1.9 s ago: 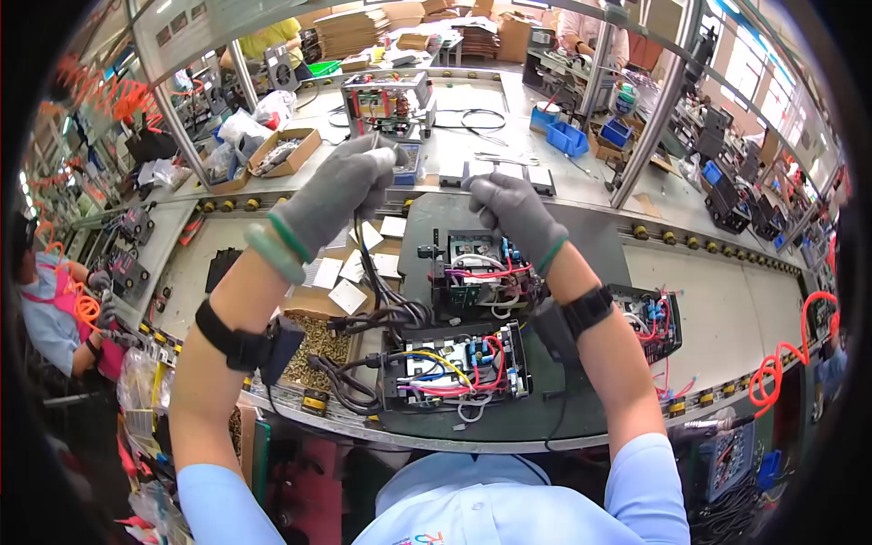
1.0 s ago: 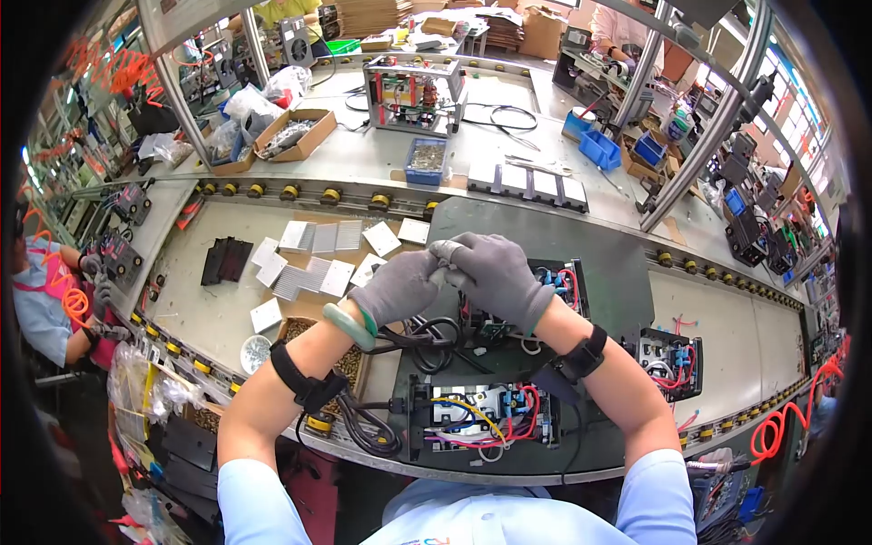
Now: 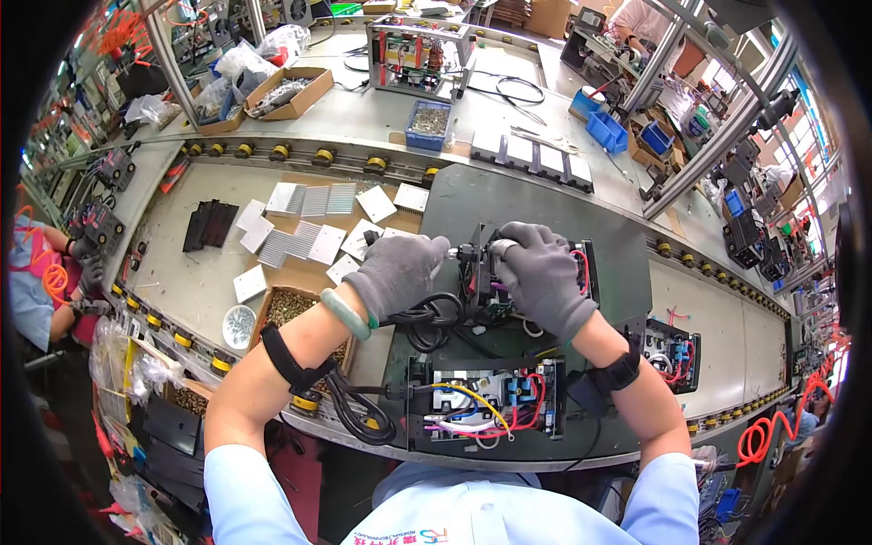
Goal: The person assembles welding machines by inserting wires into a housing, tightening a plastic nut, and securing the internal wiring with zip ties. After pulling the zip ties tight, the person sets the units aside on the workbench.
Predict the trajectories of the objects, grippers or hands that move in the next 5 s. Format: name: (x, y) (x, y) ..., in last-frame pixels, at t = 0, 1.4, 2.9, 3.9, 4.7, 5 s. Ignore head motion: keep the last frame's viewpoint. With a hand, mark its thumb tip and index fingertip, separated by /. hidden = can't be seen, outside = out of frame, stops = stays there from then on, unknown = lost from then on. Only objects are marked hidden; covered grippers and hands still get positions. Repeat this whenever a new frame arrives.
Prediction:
black power cord with colored leads: (416, 302) (426, 265) (422, 275) (434, 266) stops
left hand: (436, 260)/(429, 260) (444, 264)/(452, 258) (459, 245)/(464, 259) (464, 263)/(466, 265) (456, 261)/(449, 269) (429, 266)/(422, 291)
right hand: (503, 264)/(499, 248) (503, 270)/(496, 259) (485, 263)/(485, 250) (575, 240)/(560, 242) (555, 242)/(552, 253) (556, 241)/(551, 250)

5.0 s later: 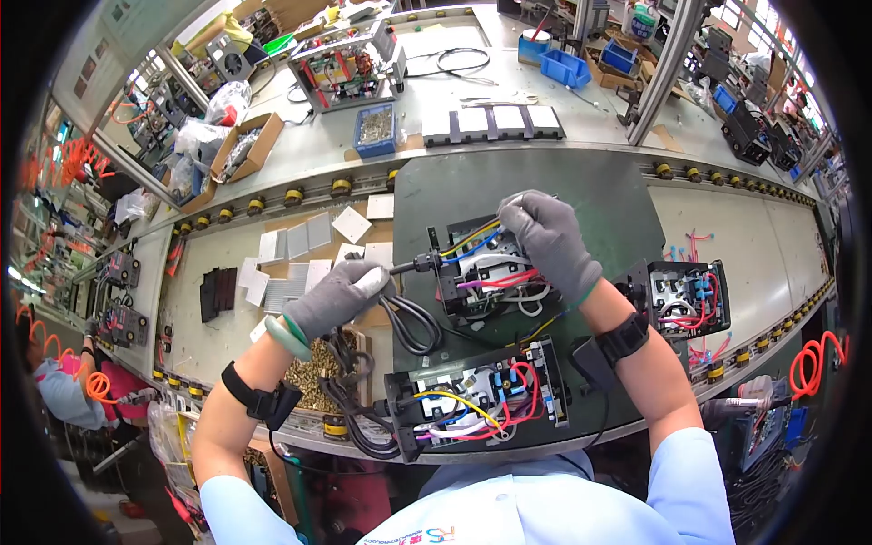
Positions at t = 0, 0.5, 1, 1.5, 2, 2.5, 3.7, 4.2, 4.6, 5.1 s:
black power cord with colored leads: (381, 277) (392, 283) (403, 283) (411, 274) (421, 270) (424, 265) (412, 268) (413, 259) (392, 274) (413, 267)
left hand: (384, 281)/(388, 305) (413, 274)/(410, 275) (425, 265)/(425, 260) (463, 256)/(457, 244) (464, 249)/(454, 241) (471, 253)/(472, 249) (468, 258)/(471, 244) (473, 233)/(474, 226) (428, 237)/(427, 233) (444, 285)/(430, 308)
right hand: (504, 214)/(507, 224) (492, 230)/(500, 195) (530, 188)/(513, 180) (481, 126)/(460, 134) (563, 227)/(556, 212) (517, 207)/(515, 204) (516, 264)/(500, 237) (464, 240)/(454, 216) (445, 239)/(436, 231) (489, 273)/(495, 269)

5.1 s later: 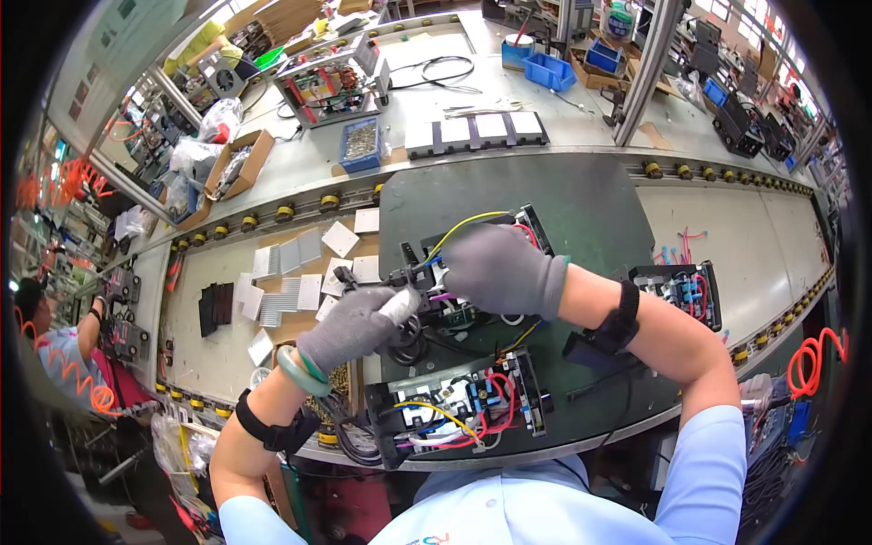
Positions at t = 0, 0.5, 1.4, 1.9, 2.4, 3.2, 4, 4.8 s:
black power cord with colored leads: (388, 282) (392, 280) (382, 283) (380, 286) (384, 288) (375, 299) stops
left hand: (418, 299)/(408, 321) (413, 309)/(418, 310) (405, 308)/(416, 294) (405, 316)/(418, 296) (419, 311)/(426, 298) (432, 285)/(420, 291) (440, 326)/(402, 317) (440, 322)/(418, 311)
right hand: (462, 285)/(469, 282) (466, 287)/(463, 280) (453, 293)/(458, 287) (451, 297)/(457, 290) (455, 291)/(447, 285) (443, 286)/(436, 271) (475, 289)/(472, 284) (458, 288)/(462, 283)

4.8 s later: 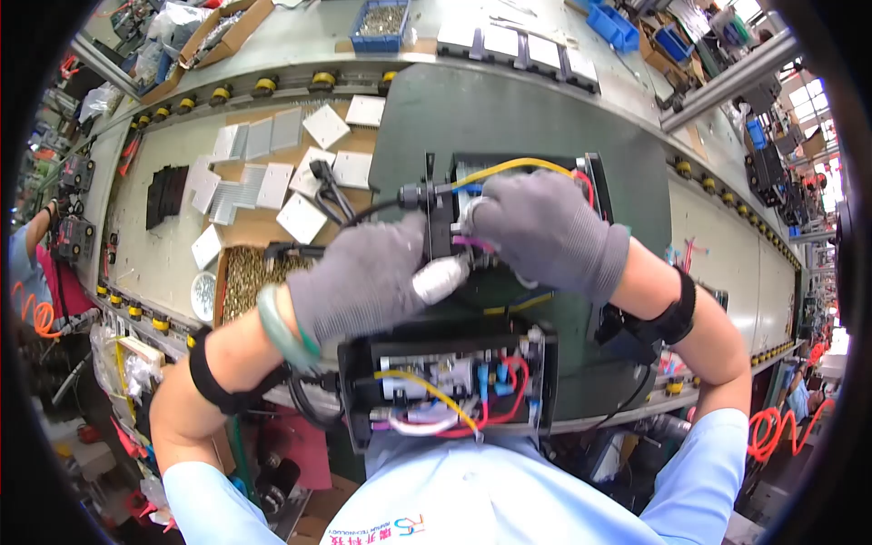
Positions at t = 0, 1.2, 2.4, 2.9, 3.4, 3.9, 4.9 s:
black power cord with colored leads: hidden (435, 379) (666, 322) (670, 349) (673, 349) (690, 242) (671, 368)
left hand: (461, 276)/(425, 248) (411, 313)/(443, 257) (711, 356)/(689, 356) (722, 366)/(693, 385) (728, 370)/(697, 387) (745, 289)/(735, 288) (782, 359)/(767, 356)

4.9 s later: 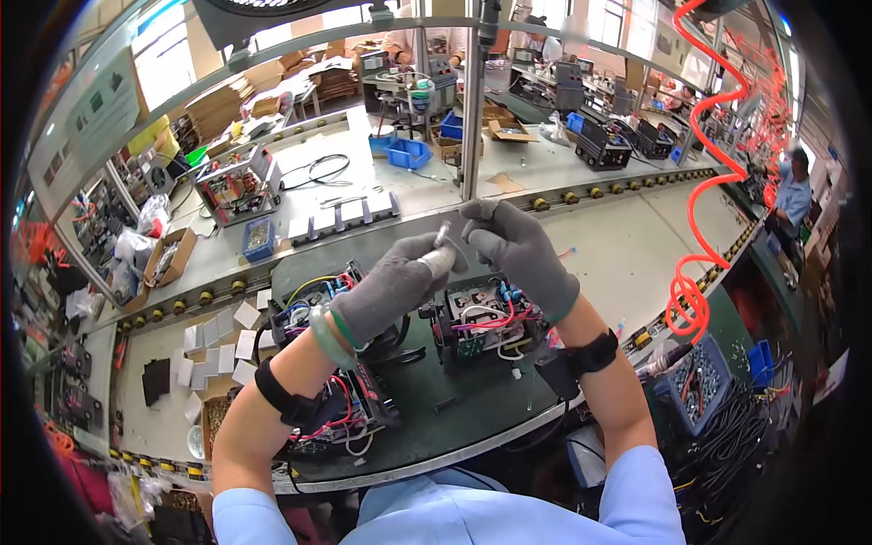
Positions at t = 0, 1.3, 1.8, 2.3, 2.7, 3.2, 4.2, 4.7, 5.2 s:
black power cord with colored leads: (402, 327) (391, 356) (396, 351) (398, 349) (399, 349) (407, 344) (402, 348) (401, 341) (407, 341)
open black welding machine with wiring: (490, 320) (496, 320) (493, 316) (494, 314) (493, 314) (492, 314) (489, 309) (486, 303) (485, 304)
left hand: (449, 249)/(461, 260) (402, 319)/(403, 328) (408, 322)/(403, 322) (413, 315)/(415, 316) (409, 317)/(413, 324) (430, 298)/(428, 295) (417, 309)/(418, 317) (416, 309)/(426, 331) (419, 317)/(414, 313)
right hand: (475, 234)/(464, 215) (449, 307)/(445, 296) (447, 307)/(442, 299) (447, 306)/(442, 300) (448, 306)/(443, 300) (446, 308)/(443, 297) (444, 315)/(443, 304) (442, 309)/(451, 303) (479, 289)/(489, 287)

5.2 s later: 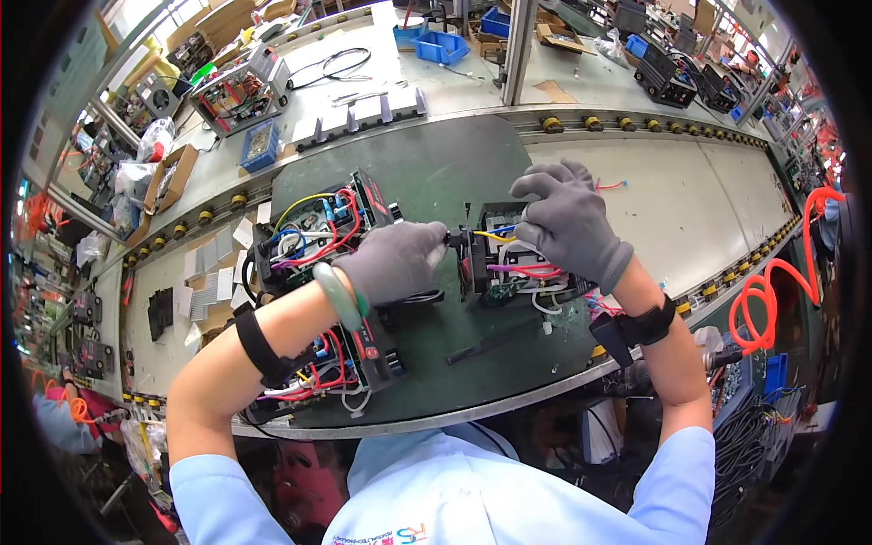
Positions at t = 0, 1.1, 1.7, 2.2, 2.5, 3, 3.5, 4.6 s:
left hand: (438, 254)/(432, 245) (419, 268)/(422, 269) (426, 259)/(426, 278) (417, 265)/(412, 270) (418, 255)/(415, 261) (417, 263)/(414, 257) (447, 270)/(442, 238) (432, 257)/(427, 267)
right hand: (522, 228)/(536, 226) (522, 211)/(515, 214) (484, 259)/(485, 248) (485, 246)/(494, 245) (477, 244)/(488, 248) (470, 260)/(469, 240) (473, 258)/(477, 246) (482, 286)/(488, 248)

